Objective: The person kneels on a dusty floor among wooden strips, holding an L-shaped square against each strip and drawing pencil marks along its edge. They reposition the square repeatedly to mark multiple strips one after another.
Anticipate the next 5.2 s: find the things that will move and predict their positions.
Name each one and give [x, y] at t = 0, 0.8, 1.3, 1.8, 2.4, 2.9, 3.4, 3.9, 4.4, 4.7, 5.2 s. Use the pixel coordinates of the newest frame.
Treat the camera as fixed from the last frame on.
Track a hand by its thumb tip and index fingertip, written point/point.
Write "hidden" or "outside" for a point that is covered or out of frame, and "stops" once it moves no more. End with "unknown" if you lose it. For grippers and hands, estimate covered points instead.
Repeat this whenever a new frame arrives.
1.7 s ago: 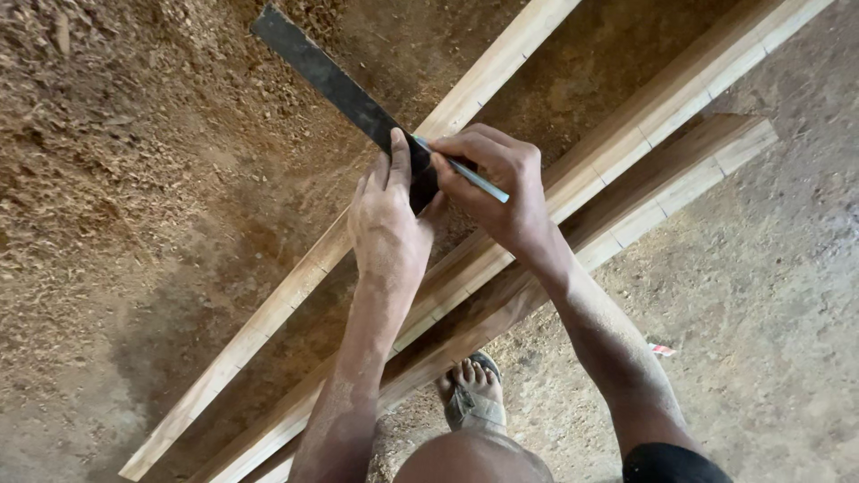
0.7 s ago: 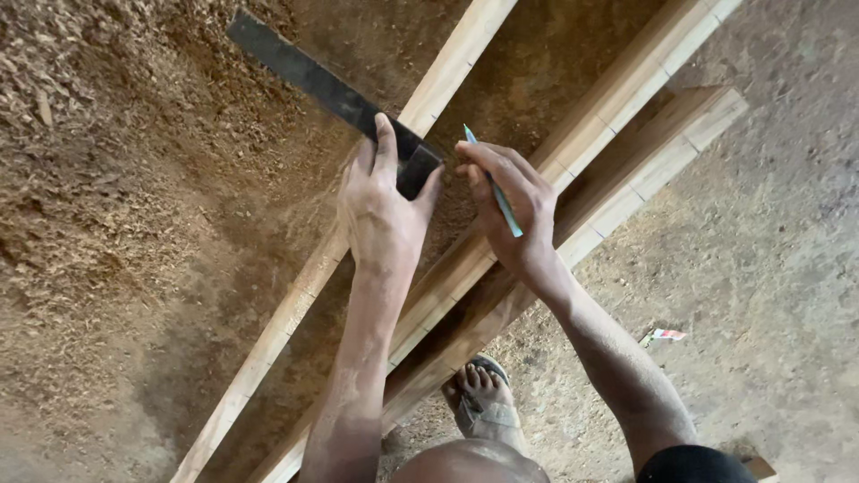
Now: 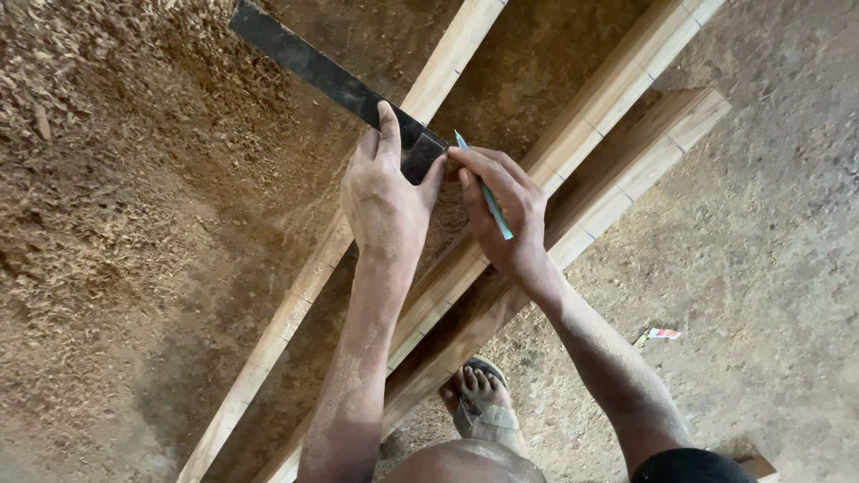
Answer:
black metal try square: [341, 86] [339, 87] [339, 88] [338, 86] [346, 73] [366, 32] [367, 31] [365, 31] [372, 22] outside outside
light blue pencil: [485, 188] [465, 176] [471, 144] [453, 133] [519, 155] [518, 155] [503, 80] [489, 79] [550, 111] [555, 106] [581, 76]
left hand: [439, 161]/[381, 98] [434, 167]/[378, 101] [426, 165]/[376, 97] [427, 165]/[378, 95] [446, 149]/[387, 82] [468, 116]/[407, 49] [463, 117]/[406, 46] [460, 118]/[406, 46] [473, 107]/[414, 35] [489, 76]/[431, 1] [502, 45]/outside
right hand: [467, 171]/[457, 148] [449, 170]/[445, 136] [451, 132]/[445, 116] [438, 132]/[434, 123] [503, 145]/[504, 125] [504, 144]/[505, 127] [481, 73]/[478, 58] [471, 76]/[466, 67] [531, 97]/[531, 87] [537, 90]/[538, 80] [563, 44]/[555, 39]

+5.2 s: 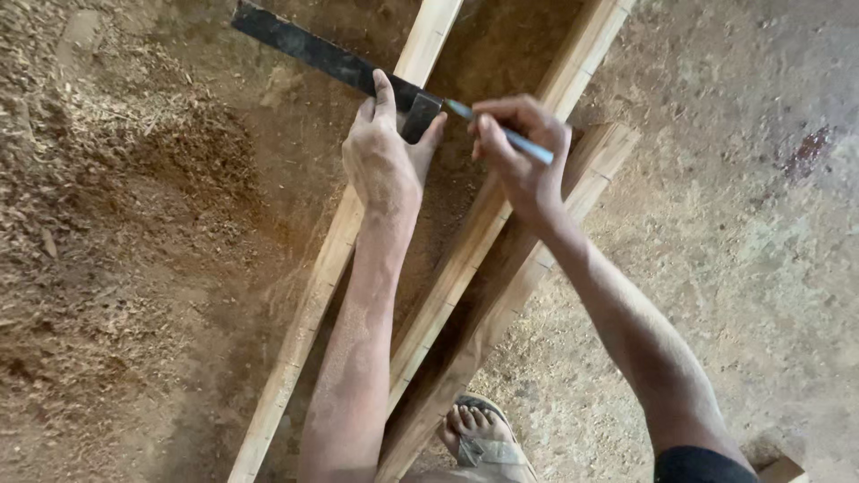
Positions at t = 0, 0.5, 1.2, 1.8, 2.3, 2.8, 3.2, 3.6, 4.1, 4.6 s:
black metal try square: [338, 63] [336, 62] [333, 76] [338, 87] [348, 56] [348, 30] [349, 28] [347, 38] [347, 42] [348, 47]
light blue pencil: [501, 131] [447, 73] [721, 87] [696, 31] [695, 41] [682, 32] [688, 29] [687, 33] [685, 37] [720, 27]
left hand: [435, 113]/[368, 59] [435, 119]/[371, 63] [438, 131]/[371, 83] [441, 140]/[379, 88] [453, 115]/[389, 45] [456, 88]/[390, 28] [453, 91]/[389, 23] [451, 102]/[389, 35] [450, 106]/[389, 42] [450, 110]/[388, 48]
right hand: [478, 109]/[471, 106] [416, 67]/[415, 64] [707, 19]/[690, 5] [671, 15]/outside [646, 24]/outside [639, 26]/outside [648, 18]/outside [651, 25]/outside [652, 23]/outside [683, 9]/outside

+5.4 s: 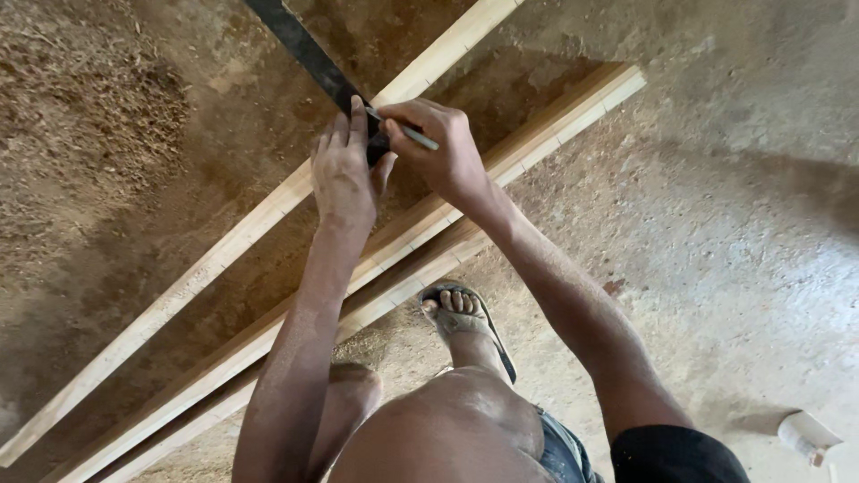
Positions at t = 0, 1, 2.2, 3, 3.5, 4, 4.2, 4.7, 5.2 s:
black metal try square: [322, 68] [321, 67] [368, 30] [366, 25] [367, 28] [367, 27] [367, 29] [359, 24] outside
light blue pencil: [404, 130] [453, 170] [455, 109] [489, 86] [480, 96] [453, 85] [464, 102] [505, 134] [506, 131]
left hand: [391, 156]/[351, 95] [394, 151]/[354, 90] [427, 122]/[396, 48] [431, 119]/[394, 50] [416, 120]/[395, 52] [424, 121]/[393, 54] [427, 121]/[392, 53] [429, 120]/[394, 49] [464, 85]/[431, 6]
right hand: [390, 121]/[384, 106] [424, 150]/[421, 131] [415, 68]/[405, 73] [467, 61]/[460, 47] [463, 71]/[453, 48] [437, 71]/[431, 56] [450, 87]/[443, 81] [499, 114]/[494, 97] [503, 118]/[498, 102]

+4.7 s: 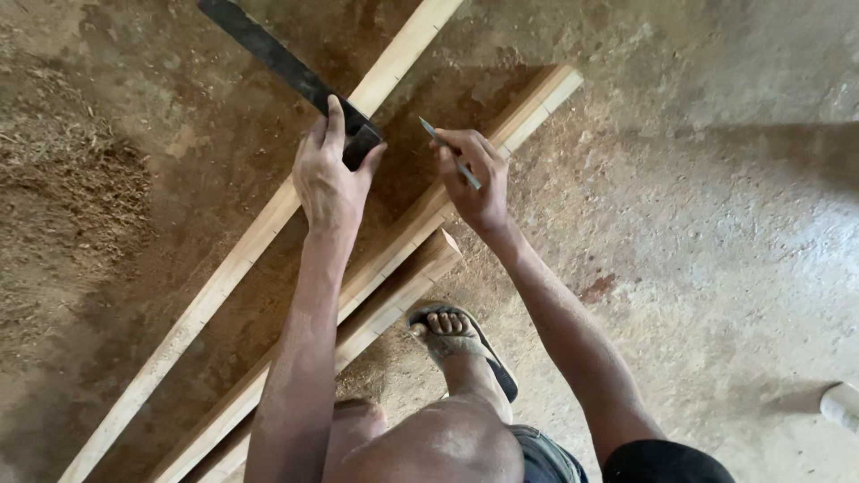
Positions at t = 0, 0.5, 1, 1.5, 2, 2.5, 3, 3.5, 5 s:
black metal try square: [294, 72] [325, 36] [329, 33] [330, 33] [327, 35] [333, 27] outside outside outside
light blue pencil: [450, 153] [452, 149] [459, 143] [421, 77] [475, 117] [472, 116] [476, 116] [492, 49] [521, 70]
left hand: [381, 149]/[331, 89] [408, 111]/[359, 44] [411, 104]/[359, 31] [397, 111]/[362, 42] [408, 114]/[361, 43] [416, 104]/[367, 32] [453, 52]/outside [429, 12]/[413, 4] [444, 69]/outside
right hand: [440, 134]/[431, 120] [447, 137]/[439, 123] [447, 115]/[437, 103] [392, 52]/[385, 39] [448, 89]/[440, 86] [462, 95]/[454, 82] [466, 90]/[457, 80] [470, 7]/outside [506, 35]/[499, 31]

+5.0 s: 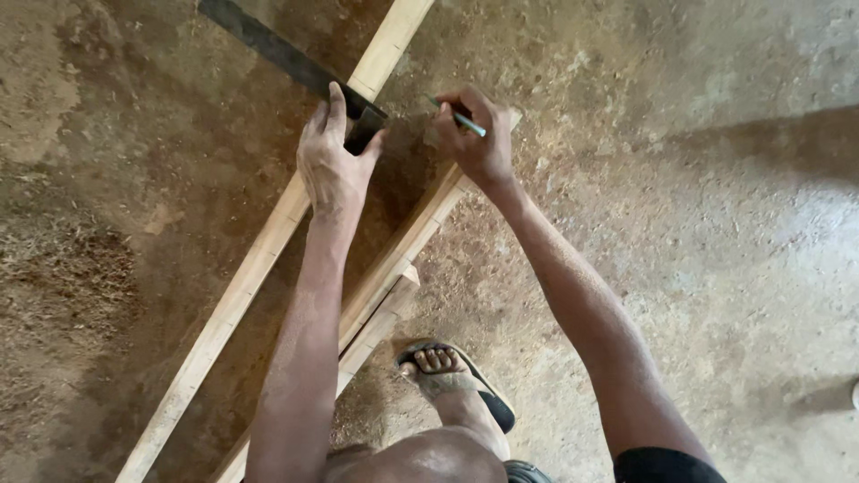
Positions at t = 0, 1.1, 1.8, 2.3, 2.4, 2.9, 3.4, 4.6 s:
black metal try square: [294, 63] [322, 5] [320, 5] [321, 13] [328, 7] outside outside outside
light blue pencil: [458, 117] [458, 33] [507, 56] [539, 41] [541, 33] [531, 39] stops
left hand: [390, 122]/[331, 48] [420, 62]/outside [420, 61]/outside [420, 76]/outside [422, 74]/outside [449, 64]/outside [444, 42]/outside [439, 54]/outside
right hand: [437, 88]/[431, 85] outside/[414, 3] outside/[463, 1] [521, 26]/outside [523, 24]/outside [511, 34]/outside [504, 39]/outside [506, 29]/outside

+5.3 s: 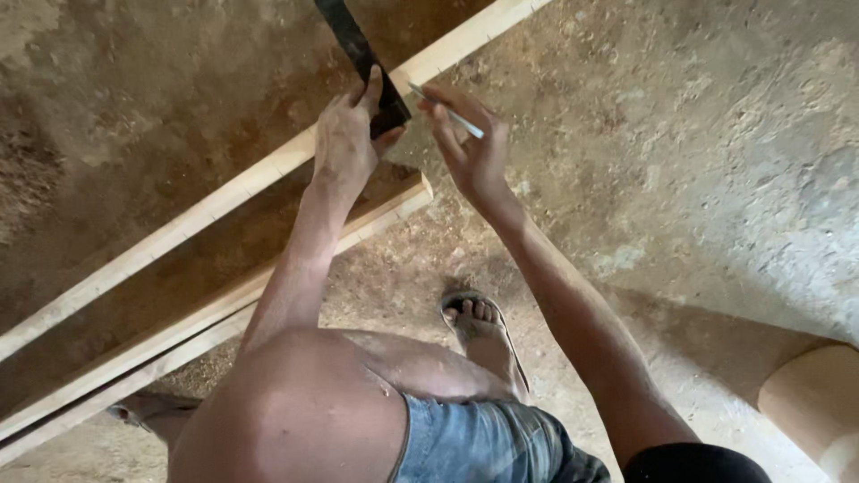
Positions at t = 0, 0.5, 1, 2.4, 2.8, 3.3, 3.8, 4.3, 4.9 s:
black metal try square: [356, 47] [357, 45] [359, 46] [395, 33] [396, 33] [398, 36] [398, 39] [397, 23] [400, 27]
light blue pencil: [447, 111] [428, 97] [425, 97] [510, 126] [509, 126] [509, 128] [510, 127] [476, 85] [479, 99]
left hand: [410, 127]/[385, 40] [409, 127]/[384, 40] [408, 128]/[384, 37] [441, 109]/[418, 29] [438, 114]/[413, 34] [440, 118]/[414, 41] [438, 120]/[413, 44] [441, 105]/[415, 33] [445, 111]/[416, 28]
right hand: [435, 95]/[429, 74] [410, 80]/[402, 58] [408, 83]/[401, 70] [500, 116]/[500, 83] [500, 112]/[500, 82] [500, 116]/[501, 88] [500, 112]/[499, 83] [473, 82]/[465, 71] [465, 75]/[462, 82]

